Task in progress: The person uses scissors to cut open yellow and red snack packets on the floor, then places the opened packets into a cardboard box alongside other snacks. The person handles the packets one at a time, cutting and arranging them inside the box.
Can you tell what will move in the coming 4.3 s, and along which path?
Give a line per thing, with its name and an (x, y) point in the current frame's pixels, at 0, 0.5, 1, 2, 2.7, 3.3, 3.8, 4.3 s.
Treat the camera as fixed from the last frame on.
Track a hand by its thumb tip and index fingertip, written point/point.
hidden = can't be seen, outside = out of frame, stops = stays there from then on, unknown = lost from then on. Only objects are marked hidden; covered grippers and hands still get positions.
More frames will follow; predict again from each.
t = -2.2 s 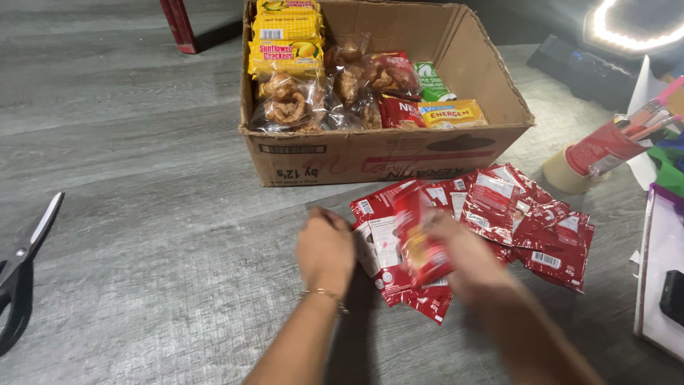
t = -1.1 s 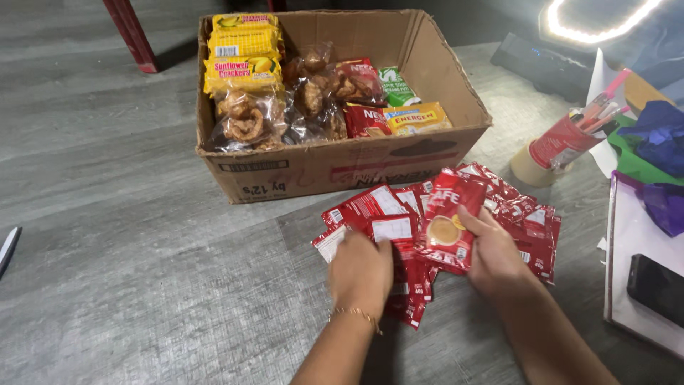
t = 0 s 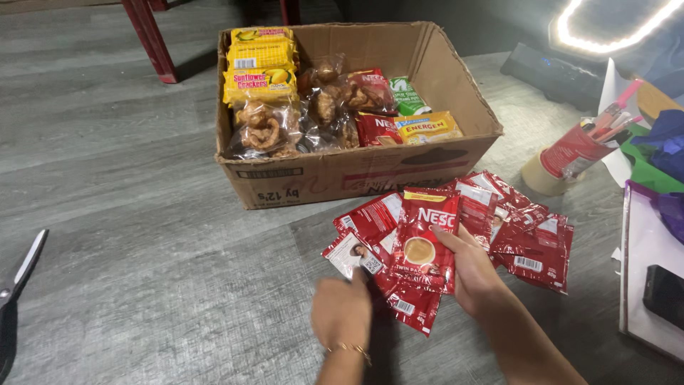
bunch of red Nescafe sachets: (425, 242) (417, 236) (412, 200) (412, 77) (401, 75) (398, 75) (407, 79) (407, 79)
left hand: (359, 270)/(339, 289) (365, 242)/(350, 230) (403, 206)/(385, 192) (420, 74)/(388, 76) (422, 87)/(389, 79) (419, 87)/(409, 80) (448, 128)/(447, 111) (457, 210)/(441, 188)
right hand: (439, 227)/(430, 217) (428, 226)/(419, 215) (428, 195)/(410, 201) (445, 78)/(441, 61) (414, 101)/(412, 85) (435, 97)/(428, 79) (508, 120)/(497, 98) (504, 228)/(496, 207)

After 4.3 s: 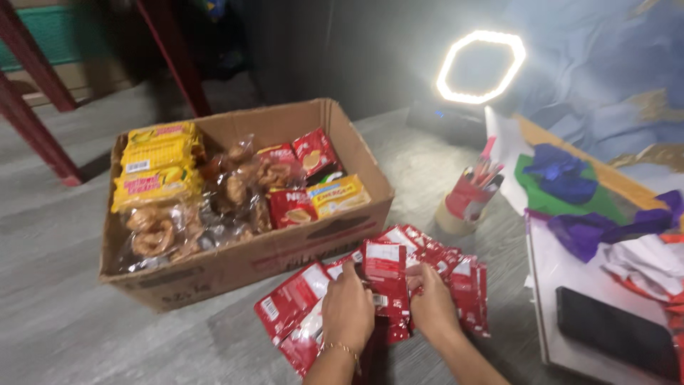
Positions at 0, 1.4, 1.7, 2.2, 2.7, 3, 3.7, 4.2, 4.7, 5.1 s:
bunch of red Nescafe sachets: (385, 278) (387, 317) (385, 319) (364, 311) (354, 316) (341, 295) (361, 308) (343, 273) (316, 182) (299, 161)
left hand: (368, 290)/(351, 269) (336, 298)/(314, 287) (366, 319)/(366, 310) (309, 332)/(289, 316) (293, 319)/(278, 311) (361, 316)/(345, 297) (280, 310)/(267, 309) (353, 284)/(313, 274) (318, 184)/(285, 180) (293, 159)/(282, 159)
right hand: (421, 294)/(411, 274) (386, 305)/(384, 305) (393, 291)/(373, 289) (367, 294)/(357, 292) (359, 305)/(356, 301) (354, 293)/(340, 304) (367, 290)/(365, 280) (361, 267)/(351, 269) (349, 174)/(349, 167) (313, 162)/(320, 158)

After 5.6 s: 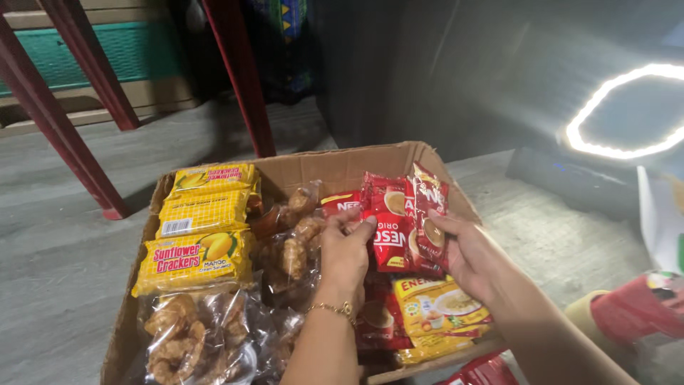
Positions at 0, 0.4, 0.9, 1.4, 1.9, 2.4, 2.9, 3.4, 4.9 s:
bunch of red Nescafe sachets: (409, 225) (429, 211) (356, 311) (334, 330) (387, 213) (356, 200) (365, 211) (391, 211) (384, 224)
red Nescafe sachet: (387, 219) (352, 229) outside outside stops
left hand: (369, 218)/(362, 211) (321, 236)/(327, 227) outside outside (383, 219)/(344, 200) (359, 211)/(337, 205) (353, 222)/(308, 195) (377, 210)/(372, 191) outside
right hand: (436, 213)/(420, 207) (465, 216)/(450, 196) (389, 321)/(365, 318) (373, 334)/(364, 311) (432, 204)/(402, 199) (404, 239)/(412, 210) (403, 243)/(411, 220) (412, 250)/(409, 225) outside

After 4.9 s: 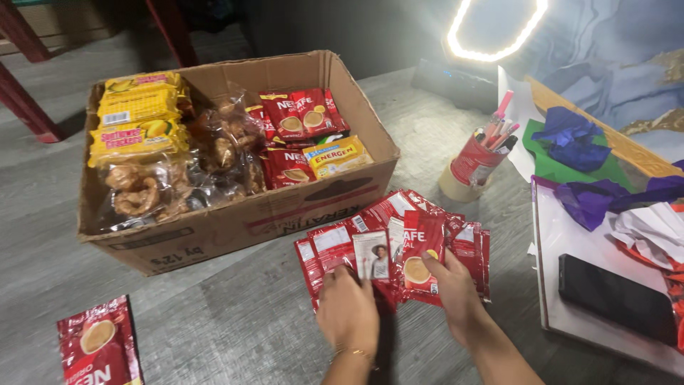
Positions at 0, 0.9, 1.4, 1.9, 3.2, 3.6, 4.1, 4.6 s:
bunch of red Nescafe sachets: (423, 257) (397, 264) (390, 264) (365, 276) (399, 275) (381, 271) (363, 284) (332, 292)
red Nescafe sachet: (333, 251) (333, 251) (342, 248) (335, 251) (106, 348) (106, 348) (106, 348) hidden
red Nescafe sachet: hidden (304, 251) (304, 251) (304, 251) (304, 251) (338, 247) (325, 280) (110, 323)
left hand: (367, 278)/(345, 273) (346, 278)/(313, 271) (335, 273)/(319, 265) (347, 293)/(327, 268) (330, 263)/(305, 270) (352, 262)/(332, 252) (321, 266)/(308, 270) (107, 319)/(71, 329)
right hand: (426, 253)/(413, 246) (400, 246)/(389, 239) (382, 244)/(374, 244) (345, 253)/(338, 256) (395, 254)/(397, 257) (372, 252)/(362, 250) (339, 273)/(336, 267) (317, 272)/(312, 271)

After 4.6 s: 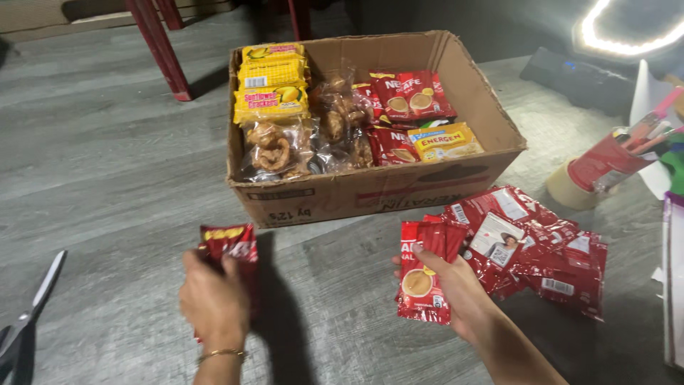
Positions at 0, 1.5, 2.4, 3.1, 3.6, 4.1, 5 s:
bunch of red Nescafe sachets: (427, 269) (518, 258) (523, 249) (469, 236) (413, 254) (381, 257) (405, 107)
red Nescafe sachet: (231, 259) (192, 260) stops
red Nescafe sachet: hidden (478, 206) (505, 235) (443, 229) (299, 224) (230, 259) (244, 265)
left hand: (230, 255)/(202, 257) (470, 222)/(455, 223) (529, 288)/(512, 261) (452, 247)/(423, 227) (309, 236)/(288, 230) (236, 257)/(186, 251) (411, 110)/(385, 119)
right hand: (417, 247)/(407, 246) (515, 241)/(490, 241) (511, 230)/(494, 234) (444, 229)/(435, 224) (418, 216)/(401, 221) (384, 221)/(367, 229) (458, 125)/(452, 107)

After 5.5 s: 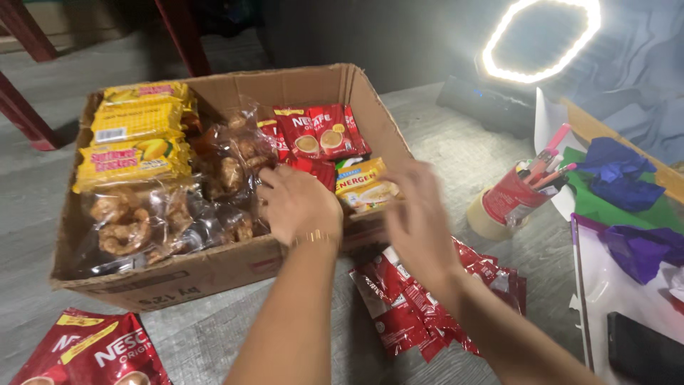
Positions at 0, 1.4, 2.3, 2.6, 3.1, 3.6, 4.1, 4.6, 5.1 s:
bunch of red Nescafe sachets: (312, 173) (291, 214) stops
bunch of red Nescafe sachets: hidden (287, 365) (279, 379) (289, 376) (298, 362) (296, 366) (300, 365) (292, 357) (288, 324)
left hand: (301, 180)/(287, 177) (295, 357)/(293, 354) (281, 371)/(282, 353) (286, 365)/(288, 349) (291, 352)/(298, 342) (287, 350)/(292, 340) (288, 349)/(294, 341) (261, 343)/(294, 338) (281, 321)/(269, 308)
right hand: (392, 202)/(387, 178) (364, 361)/(376, 318) (291, 363)/(298, 341) (342, 333)/(361, 309) (391, 314)/(392, 300) (346, 336)/(355, 327) (407, 296)/(409, 285) (308, 352)/(326, 332) (306, 329)/(303, 314)

